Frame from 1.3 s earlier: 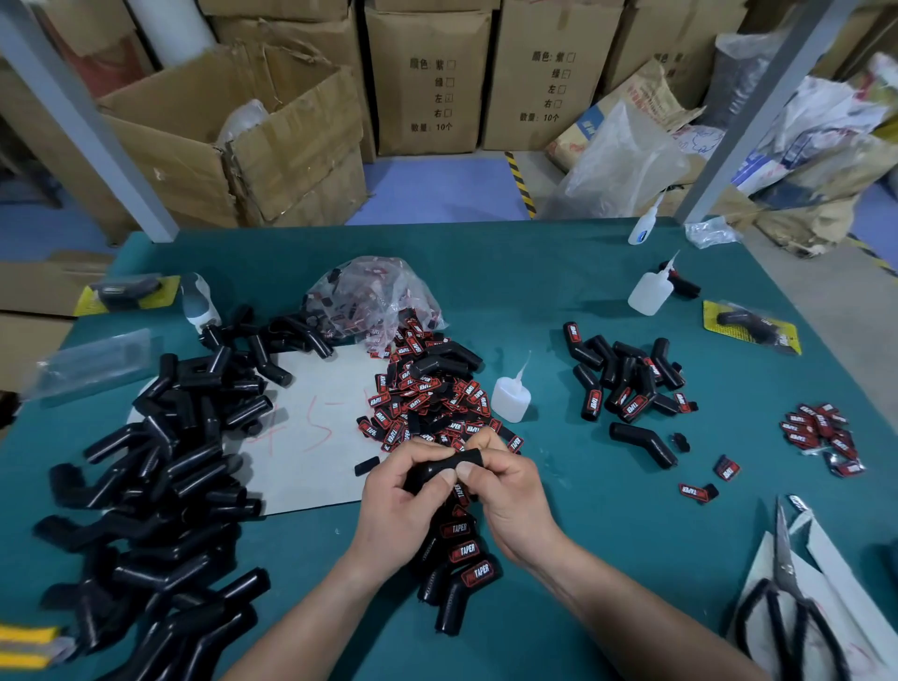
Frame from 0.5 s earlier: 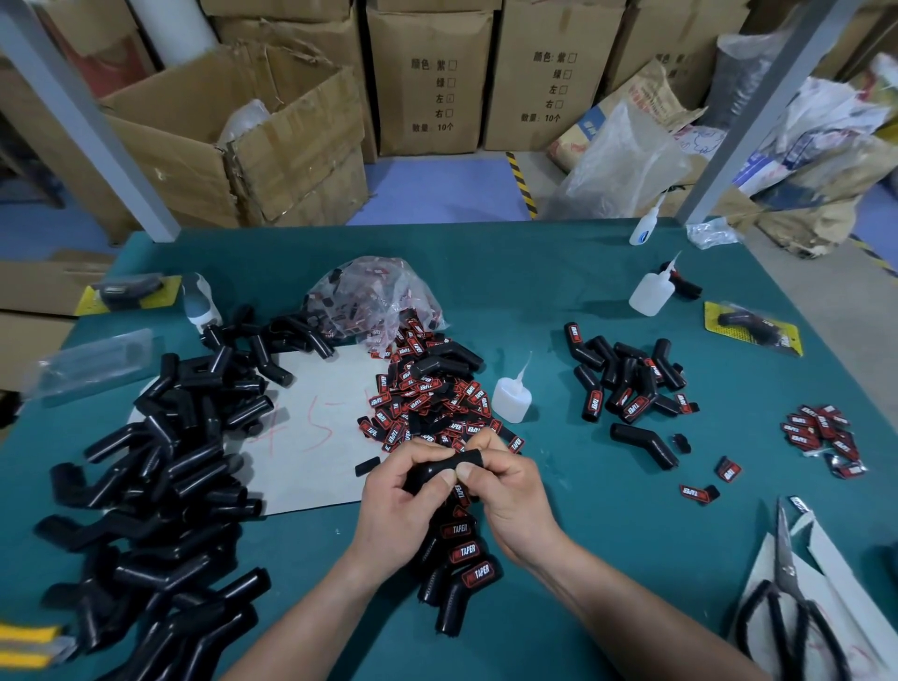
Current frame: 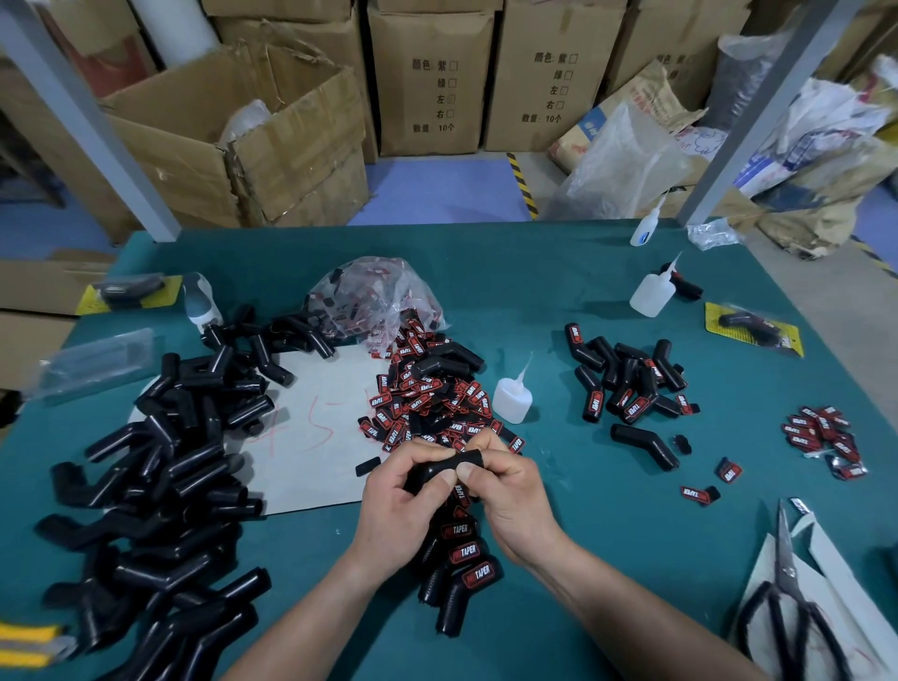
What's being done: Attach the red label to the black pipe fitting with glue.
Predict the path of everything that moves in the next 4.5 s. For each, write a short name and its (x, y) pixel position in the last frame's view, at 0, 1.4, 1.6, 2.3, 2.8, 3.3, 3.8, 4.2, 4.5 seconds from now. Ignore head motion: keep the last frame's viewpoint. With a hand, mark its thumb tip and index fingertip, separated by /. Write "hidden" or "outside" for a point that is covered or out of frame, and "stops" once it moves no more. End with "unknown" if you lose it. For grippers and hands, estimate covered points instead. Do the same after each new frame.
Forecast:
left hand: (449, 471)/(450, 457) (433, 465)/(441, 448) (436, 468)/(445, 450) (430, 451)/(442, 437) (421, 459)/(435, 443) (430, 465)/(445, 443) (420, 455)/(422, 440) (444, 478)/(429, 451) (440, 477)/(431, 447)
right hand: (454, 463)/(447, 475) (457, 459)/(457, 476) (460, 462)/(464, 476) (462, 454)/(458, 454) (447, 469)/(449, 475) (448, 472)/(460, 490) (467, 445)/(463, 464) (462, 455)/(468, 481) (448, 469)/(449, 482)

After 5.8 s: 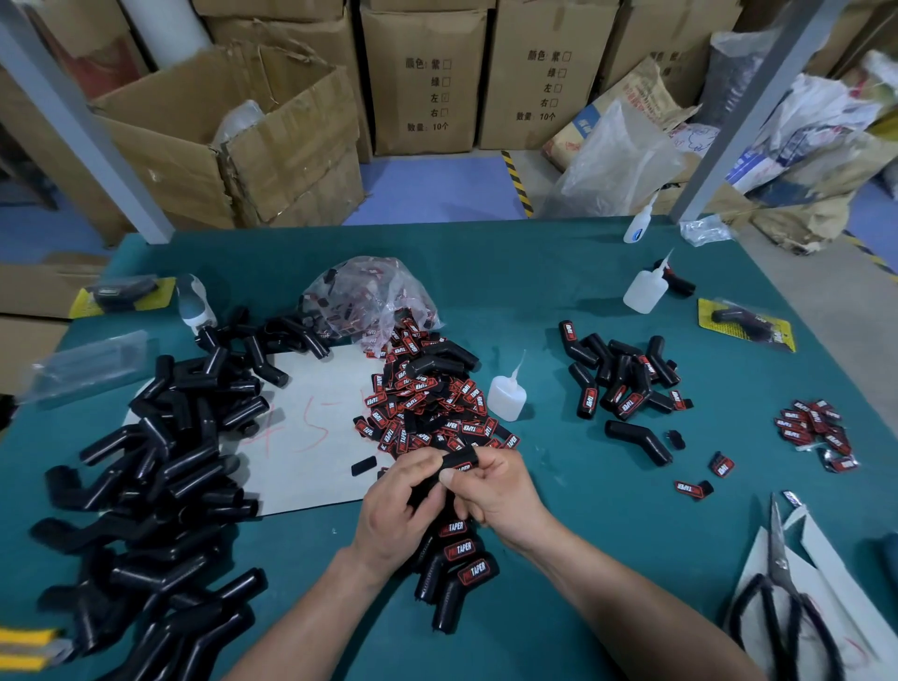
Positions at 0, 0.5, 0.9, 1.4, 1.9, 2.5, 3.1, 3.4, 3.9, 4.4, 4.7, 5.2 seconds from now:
black pipe fitting with red label: (442, 465) (440, 465) (435, 457) (424, 450) (436, 459) (430, 453) (441, 461) (436, 459) stops
left hand: (440, 474)/(436, 453) (438, 471)/(432, 451) (440, 464)/(444, 434) (426, 451)/(430, 425) (440, 463)/(444, 435) (430, 459)/(433, 427) (434, 469)/(447, 434) (431, 465)/(442, 435) (437, 463)/(438, 452) stops
right hand: (441, 470)/(446, 482) (437, 470)/(440, 482) (446, 442)/(444, 465) (451, 439)/(449, 458) (463, 450)/(470, 464) (457, 450)/(462, 470) (446, 464)/(460, 485) (449, 455)/(453, 475) (456, 450)/(458, 472) stops

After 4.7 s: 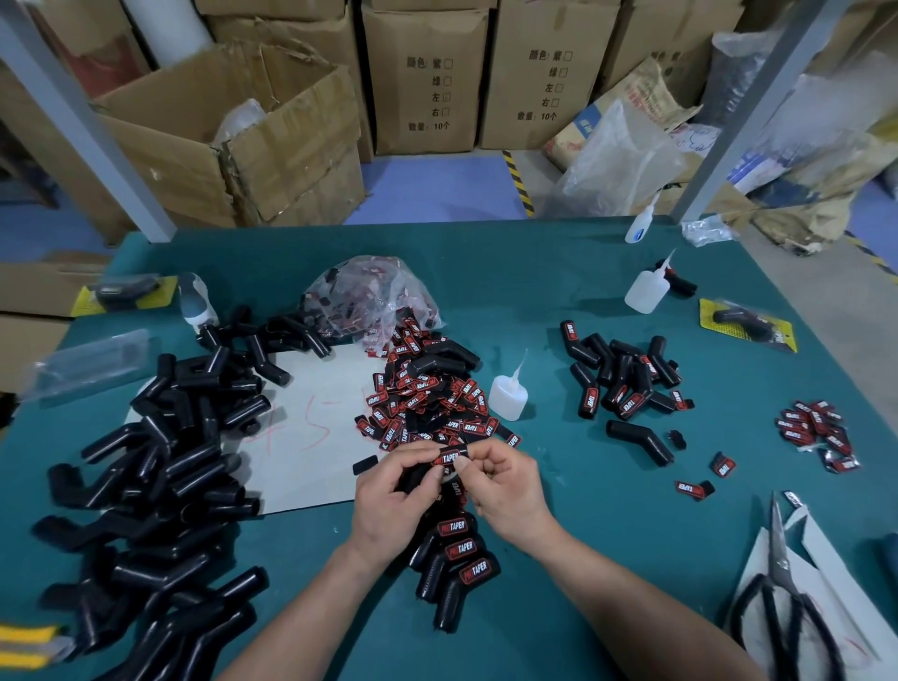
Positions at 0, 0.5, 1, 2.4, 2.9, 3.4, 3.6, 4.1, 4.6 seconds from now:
black pipe fitting with red label: (432, 462) (434, 461) (438, 463) (427, 456) (421, 460) (432, 468) (431, 472) (415, 526) (415, 526)
pile of black pipe fittings: (166, 506) (166, 506) (166, 506) (166, 506) (166, 506) (166, 506) (166, 506) (166, 506) (196, 511)
left hand: (436, 466)/(437, 453) (438, 467)/(439, 452) (443, 471)/(442, 454) (433, 466)/(430, 449) (427, 464)/(429, 448) (434, 465)/(441, 449) (435, 467)/(440, 451) (321, 409)/(326, 399) (310, 418)/(308, 402)
right hand: (456, 454)/(456, 463) (458, 452)/(461, 465) (450, 459)/(457, 477) (456, 452)/(449, 461) (444, 457)/(447, 436) (450, 460)/(451, 444) (449, 462)/(449, 447) (449, 478)/(445, 478) (435, 487)/(431, 478)

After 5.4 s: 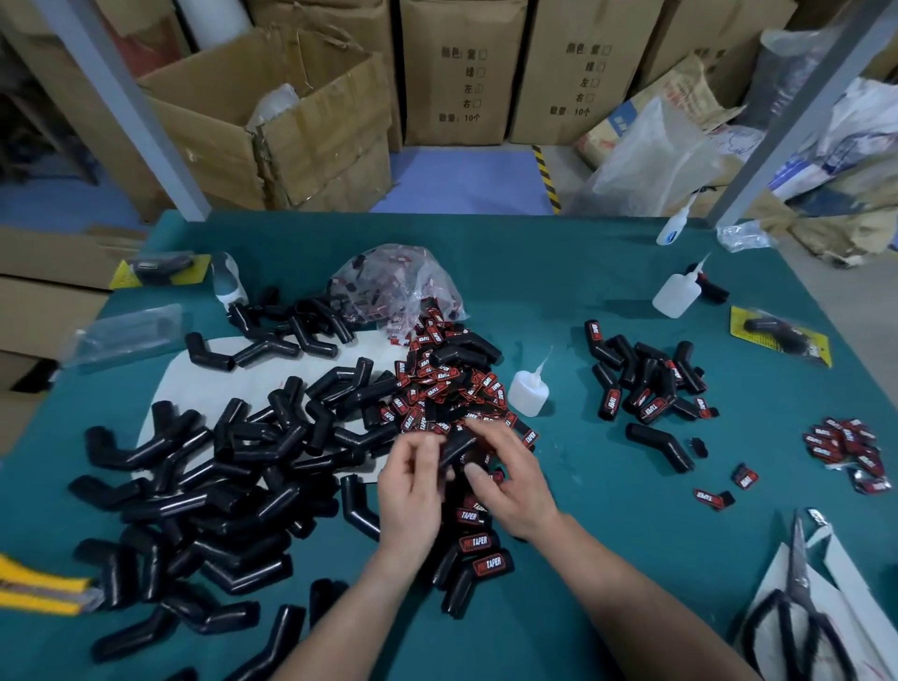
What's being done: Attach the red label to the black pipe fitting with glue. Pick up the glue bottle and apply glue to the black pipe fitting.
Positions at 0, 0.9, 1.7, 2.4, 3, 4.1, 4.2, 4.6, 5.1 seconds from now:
plain black pipe fitting: (455, 447) (444, 463) (409, 422) (419, 431) (425, 428) (429, 434) stops
white glue bottle with needle tip: (528, 392) (528, 392) (498, 427) (566, 398) (545, 414) (556, 417) stops
left hand: (427, 433)/(446, 448) (447, 467)/(437, 449) (414, 430)/(408, 404) (424, 443)/(411, 411) (429, 438)/(423, 406) (436, 446)/(428, 416) stops
right hand: (469, 455)/(470, 417) (465, 455)/(467, 435) (486, 435)/(495, 412) (573, 393)/(561, 394) (554, 397)/(542, 411) (558, 401)/(559, 408) stops

